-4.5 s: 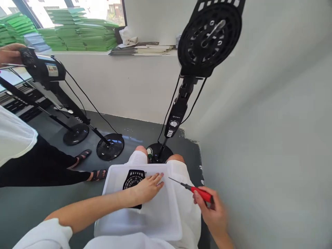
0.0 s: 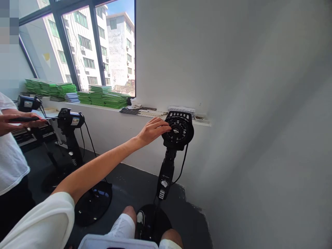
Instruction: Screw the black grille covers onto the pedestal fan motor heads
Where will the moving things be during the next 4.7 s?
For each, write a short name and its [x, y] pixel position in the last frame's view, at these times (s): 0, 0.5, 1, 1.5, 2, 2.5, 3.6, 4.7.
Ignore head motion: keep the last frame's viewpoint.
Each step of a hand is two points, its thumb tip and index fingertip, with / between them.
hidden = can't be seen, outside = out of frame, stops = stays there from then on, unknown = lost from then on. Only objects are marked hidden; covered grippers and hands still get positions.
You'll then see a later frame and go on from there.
red-handled screwdriver: hidden hidden [215, 173] [183, 139] [179, 136] [167, 129] [177, 118] hidden
left hand: [170, 130]/[171, 129] [172, 131]/[174, 123] [171, 129]/[175, 122] [171, 129]/[175, 122] [172, 129]/[177, 121] [168, 128]/[174, 120] [172, 120]/[171, 109] [169, 121]/[171, 113]

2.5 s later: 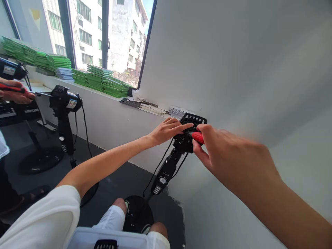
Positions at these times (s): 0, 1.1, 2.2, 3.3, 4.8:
red-handled screwdriver: [197, 137] [206, 126] hidden [202, 127] [202, 129]
left hand: [182, 131]/[191, 124] [187, 123]/[186, 112] [182, 123]/[185, 115] [180, 129]/[182, 120] [185, 128]/[182, 123]
right hand: [198, 136]/[205, 140] [197, 121]/[216, 130] unknown

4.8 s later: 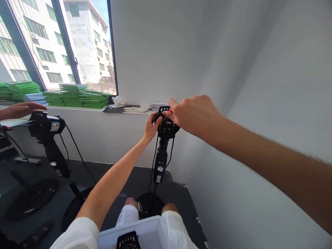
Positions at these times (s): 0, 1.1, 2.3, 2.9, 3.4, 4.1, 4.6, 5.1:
left hand: [161, 116]/[159, 114] [159, 115]/[157, 113] [159, 117]/[157, 113] [161, 122]/[160, 117] stops

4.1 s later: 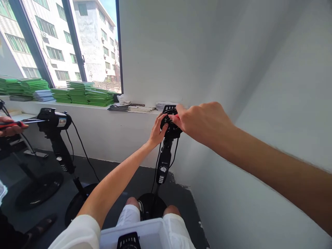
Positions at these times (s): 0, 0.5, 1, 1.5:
red-handled screwdriver: [175, 117] [175, 117] [175, 116] [176, 128]
right hand: [176, 118]/[182, 116] [175, 121]/[177, 112] [174, 115]/[182, 113] [174, 128]/[181, 120]

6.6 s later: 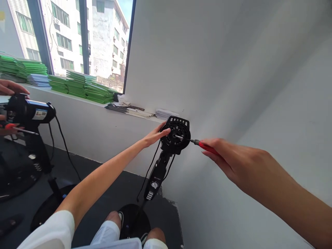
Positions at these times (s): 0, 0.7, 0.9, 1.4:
red-handled screwdriver: [204, 146] [206, 135] stops
right hand: [205, 151]/[206, 150] [207, 138]/[206, 135] stops

